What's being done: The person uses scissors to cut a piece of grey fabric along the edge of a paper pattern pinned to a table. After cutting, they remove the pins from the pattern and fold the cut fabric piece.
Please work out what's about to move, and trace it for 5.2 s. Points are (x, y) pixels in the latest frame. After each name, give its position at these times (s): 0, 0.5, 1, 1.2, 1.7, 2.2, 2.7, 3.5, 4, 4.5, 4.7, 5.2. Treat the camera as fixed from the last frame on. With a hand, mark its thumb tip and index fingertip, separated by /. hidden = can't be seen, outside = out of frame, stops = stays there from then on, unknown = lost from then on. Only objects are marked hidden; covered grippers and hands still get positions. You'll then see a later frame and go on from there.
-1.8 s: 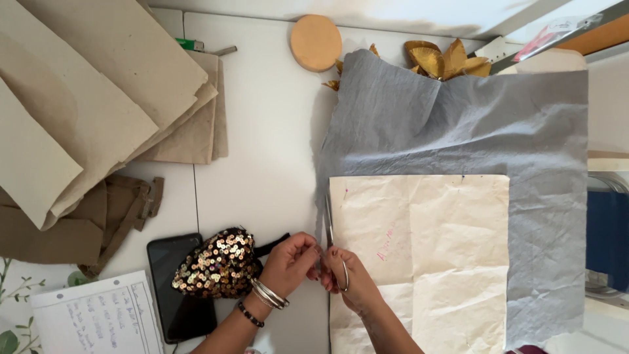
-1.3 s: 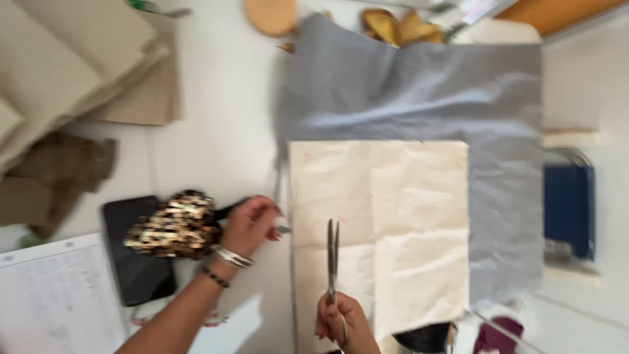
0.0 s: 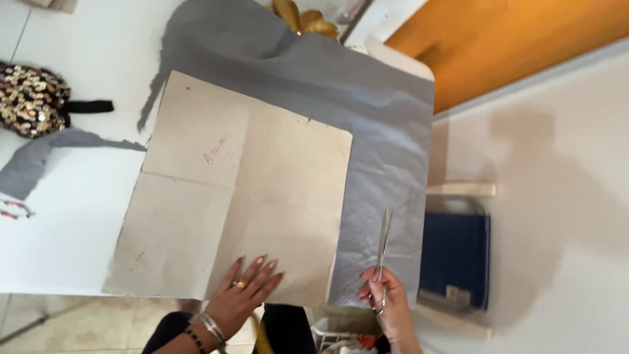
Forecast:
metal scissors: (381, 261) (387, 165) (386, 146) (383, 144) (383, 143) (383, 146) (378, 146) (378, 145) (378, 146) (368, 141) stops
left hand: (254, 287)/(282, 273) (294, 293)/(296, 256) (343, 195)/(341, 171) (362, 154)/(351, 131) (352, 152)/(343, 130) (343, 138)/(342, 133) (348, 137)/(343, 131) (344, 140)/(339, 136) (344, 140)/(338, 136) (341, 138)/(334, 134) (339, 137)/(334, 134) (335, 135)/(333, 133)
right hand: (372, 275)/(364, 279) (390, 176)/(391, 185) (394, 154)/(404, 162) (393, 153)/(403, 159) (396, 141)/(408, 159) (399, 132)/(411, 159) (388, 155)/(396, 160) (387, 156)/(395, 157) (387, 158)/(395, 160) (377, 152)/(385, 154) stops

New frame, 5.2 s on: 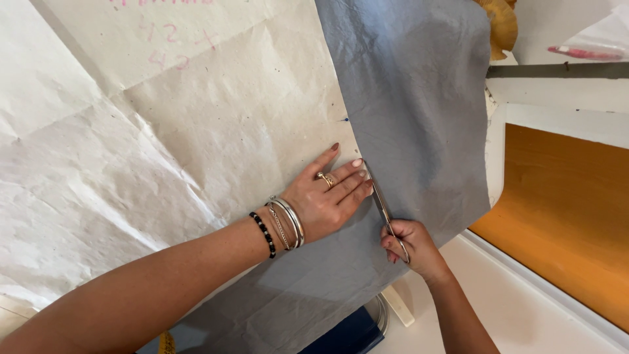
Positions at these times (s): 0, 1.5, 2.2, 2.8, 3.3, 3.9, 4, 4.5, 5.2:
metal scissors: (384, 211) (382, 192) (376, 174) (377, 175) (372, 168) (365, 148) (366, 148) (362, 133) (361, 122)
left hand: (371, 191)/(372, 185) (323, 175)/(342, 124) (320, 169)/(336, 116) (322, 168)/(335, 112) (321, 164)/(332, 108) (321, 163)/(330, 104) (321, 163)/(329, 104) (295, 99)/(315, 29) (287, 96)/(306, 21)
right hand: (380, 240)/(383, 247) (379, 217)/(384, 228) (372, 202)/(378, 216) (370, 190)/(376, 207) (363, 185)/(373, 203) (358, 168)/(367, 188) (357, 168)/(368, 188) (362, 154)/(369, 177) (358, 142)/(365, 163)

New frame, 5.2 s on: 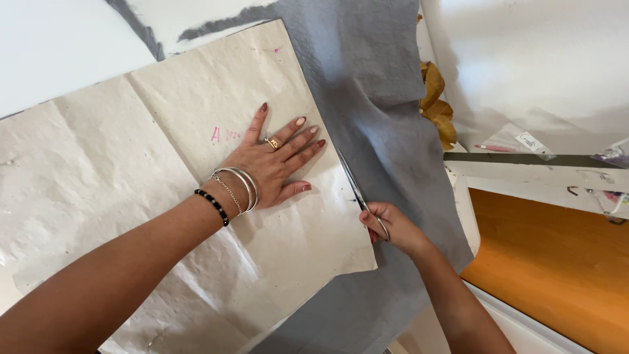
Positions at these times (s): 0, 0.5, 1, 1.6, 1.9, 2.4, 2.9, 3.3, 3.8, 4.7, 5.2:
metal scissors: (360, 197) (355, 191) (350, 178) (345, 165) (345, 165) (338, 151) (336, 145) (334, 141) (330, 129) (317, 100) (313, 91)
left hand: (312, 187)/(322, 143) (311, 186)/(319, 138) (310, 184)/(318, 136) (308, 182)/(316, 135) (309, 181)/(316, 135) (282, 115)/(292, 74) (278, 114)/(285, 66) (278, 115)/(283, 64) (278, 113)/(282, 60) stops
right hand: (359, 211)/(366, 227) (354, 205)/(362, 222) (349, 192)/(355, 210) (342, 180)/(349, 199) (339, 180)/(350, 198) (336, 169)/(346, 189) (334, 157)/(344, 180) (330, 156)/(342, 177) (326, 144)/(339, 164) (316, 116)/(328, 143) (312, 106)/(324, 133)

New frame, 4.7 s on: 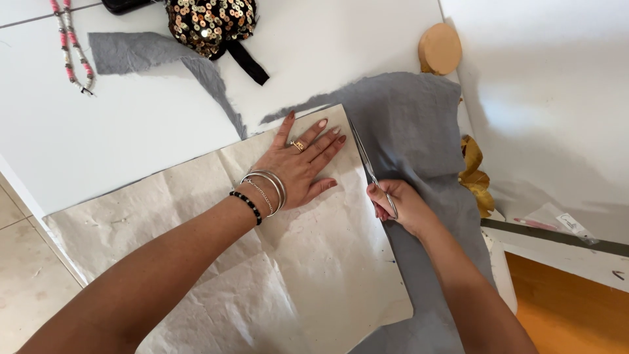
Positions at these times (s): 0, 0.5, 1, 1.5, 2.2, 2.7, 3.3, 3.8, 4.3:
metal scissors: (371, 172) (369, 164) (369, 160) (367, 148) (402, 206) (444, 307) (435, 306) stops
beige paper pattern with grey fabric backing: (258, 231) (258, 231) (258, 231) (258, 231) (258, 231) (258, 231) (258, 231) (281, 237) (244, 246)
left hand: (336, 183)/(343, 139) (336, 181)/(342, 139) (336, 182)/(342, 138) (336, 181)/(342, 138) (339, 181)/(346, 143) (259, 278)/(272, 245) (78, 304)/(70, 264) (113, 218)/(108, 187) (41, 241)/(42, 228)
right hand: (367, 184)/(375, 207) (364, 175)/(372, 198) (360, 168)/(369, 191) (357, 157)/(367, 181) (396, 239)/(403, 252) (439, 344)/(455, 329) outside/(438, 351) outside outside

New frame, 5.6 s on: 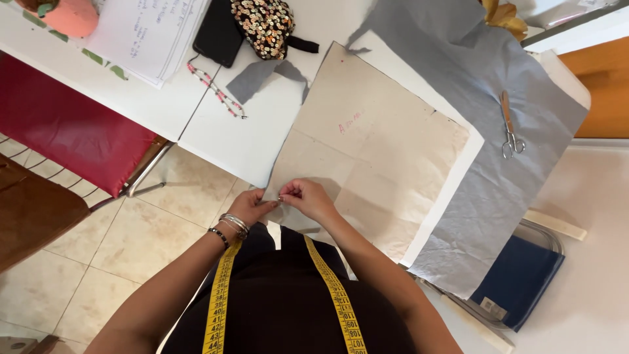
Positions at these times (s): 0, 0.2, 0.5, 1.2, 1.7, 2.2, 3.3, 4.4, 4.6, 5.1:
bunch of sewing pins: (278, 201) (280, 199) (324, 154) (338, 61) (366, 57) (395, 138) (424, 181) (379, 231) (386, 225) (363, 221)
left hand: (272, 206)/(269, 203) (274, 206)/(270, 204) (272, 190)/(262, 182) (343, 104)/(332, 71) (343, 103)/(335, 66) (389, 138)/(389, 136) (424, 187)/(426, 187) (376, 233)/(374, 232) (385, 227)/(385, 230) (357, 220)/(360, 221)
right hand: (281, 200)/(282, 194) (282, 198)/(283, 193) (326, 152)/(325, 149) (341, 60)/(341, 56) (369, 61)/(372, 58) (407, 131)/(406, 126) (427, 181)/(430, 182) (397, 231)/(400, 229) (393, 235)/(394, 231) (385, 224)/(391, 219)

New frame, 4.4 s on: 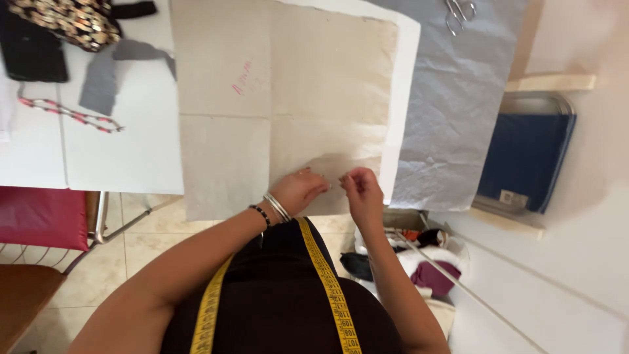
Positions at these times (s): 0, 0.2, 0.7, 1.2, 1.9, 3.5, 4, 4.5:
metal scissors: (456, 9) (456, 9) (456, 9) (456, 9) (456, 9) (456, 9) (456, 9) outside
beige paper pattern with grey fabric backing: (275, 116) (275, 116) (275, 116) (287, 120) (284, 101) outside outside outside
bunch of sewing pins: (329, 185) (327, 178) (296, 186) (205, 116) (190, 80) outside outside outside
left hand: (327, 189)/(326, 188) (325, 182)/(326, 184) (289, 188)/(294, 187) (207, 121)/(209, 120) (199, 99)/(204, 92) outside outside outside
right hand: (346, 178)/(349, 174) (338, 186)/(339, 180) (325, 178)/(331, 169) (378, 126)/(394, 126) (375, 121)/(380, 107) outside outside (440, 8)/outside

